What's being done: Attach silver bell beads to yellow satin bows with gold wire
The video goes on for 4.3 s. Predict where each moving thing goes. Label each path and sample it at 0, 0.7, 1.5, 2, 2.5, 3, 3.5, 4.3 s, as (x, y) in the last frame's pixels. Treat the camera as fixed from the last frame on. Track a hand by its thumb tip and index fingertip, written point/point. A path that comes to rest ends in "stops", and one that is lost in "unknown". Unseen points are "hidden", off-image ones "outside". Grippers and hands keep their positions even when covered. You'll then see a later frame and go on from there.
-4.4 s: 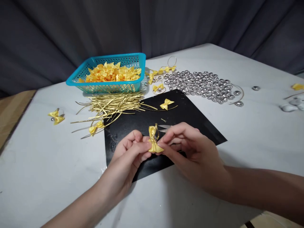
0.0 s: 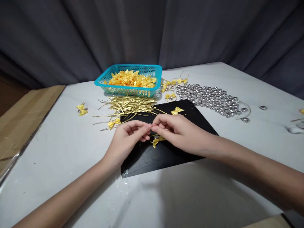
long thin gold wire: (152, 129) (151, 144) (150, 145) (148, 143) (146, 145) (136, 149) (165, 141) (164, 145)
left hand: (153, 125)/(152, 129) (98, 159)/(97, 162) (82, 169)/(85, 172) unknown
right hand: (152, 128)/(154, 133) (195, 128)/(199, 137) (200, 127)/(201, 128) (201, 123)/(202, 124) (196, 127)/(193, 129) (170, 141)/(170, 144) (170, 139)/(167, 143) (162, 145)/(158, 145)

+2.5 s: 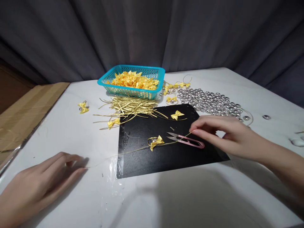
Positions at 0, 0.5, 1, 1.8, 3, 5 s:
long thin gold wire: (143, 148) (132, 151) (162, 145) (161, 149) (159, 147) (163, 141)
left hand: (84, 166)/(84, 160) (167, 156)/(171, 161) (159, 145)/(164, 143) (160, 148)/(161, 152) (159, 147)/(160, 146) (160, 145)/(161, 149)
right hand: (194, 134)/(191, 135) (167, 146)/(167, 149) (167, 144)/(164, 148) (158, 149)/(155, 148) (161, 145)/(160, 149) (169, 133)/(167, 132)

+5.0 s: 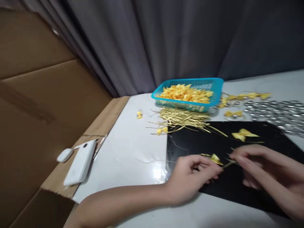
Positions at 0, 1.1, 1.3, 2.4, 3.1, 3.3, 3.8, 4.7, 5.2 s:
yellow satin bow with silver bell: (214, 160) (214, 160) (214, 160) (214, 160) (215, 161) (217, 159) (223, 163) (225, 164) (225, 166)
long thin gold wire: (228, 165) (241, 158) (247, 160) (276, 183) (279, 173) (284, 173) stops
left hand: (224, 168)/(223, 172) (224, 172)/(219, 177) (205, 175)/(199, 182) (228, 203)/outside (210, 161)/(207, 165) (217, 159)/(213, 167) (221, 165)/(218, 169) (221, 161)/(218, 174) (223, 165)/(223, 174)
right hand: (237, 158)/(233, 156) (265, 142)/(260, 145) outside (250, 227)/(235, 216) (236, 161)/(234, 163) (234, 173)/(228, 176) (235, 172)/(234, 181) (232, 170)/(233, 178) (234, 173)/(235, 181)

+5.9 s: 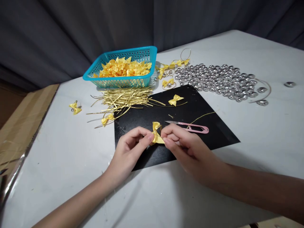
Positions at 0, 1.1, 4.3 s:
yellow satin bow with silver bell: (157, 134) (156, 136) (150, 150)
long thin gold wire: (191, 124) (191, 124) (188, 132)
left hand: (154, 133)/(154, 142) (154, 136)/(153, 145) (149, 141)/(145, 152)
right hand: (164, 139)/(165, 146) (161, 140)/(158, 148) (222, 83)/(219, 87)

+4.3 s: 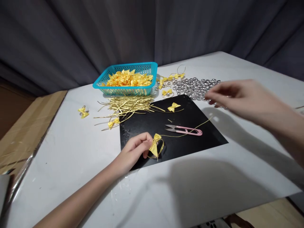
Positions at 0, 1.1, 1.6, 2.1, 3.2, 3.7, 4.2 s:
long thin gold wire: (185, 134) (196, 112) (199, 123) (185, 120) (183, 129) stops
pink thread snips: (184, 130) (184, 130) (184, 130) (184, 130) hidden (169, 156) (169, 155)
left hand: (153, 141)/(149, 150) (155, 150)/(152, 155) (155, 145)/(152, 151) (152, 147)/(147, 152) (154, 141)/(151, 152) stops

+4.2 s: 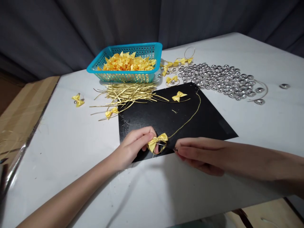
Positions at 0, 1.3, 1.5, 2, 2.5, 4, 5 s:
yellow satin bow with silver bell: (158, 141) (156, 142) (156, 141) (157, 140) (157, 134) (165, 139) (164, 144)
long thin gold wire: (191, 117) (189, 116) (189, 116) (189, 115) (190, 114) (176, 125) (172, 119)
pink thread snips: (176, 149) (171, 146) (171, 147) (171, 147) (172, 141) (185, 107) (177, 103)
left hand: (156, 132)/(153, 147) (155, 132)/(153, 149) (155, 131)/(153, 149) (155, 131)/(152, 147) (151, 131)/(146, 131) (155, 142)/(157, 145) (166, 140)/(172, 136)
right hand: (176, 152)/(188, 162) (170, 153)/(181, 161) (169, 149)/(182, 160) (172, 151)/(185, 159) (172, 142)/(187, 150) (173, 119)/(182, 124) (167, 116)/(178, 117)

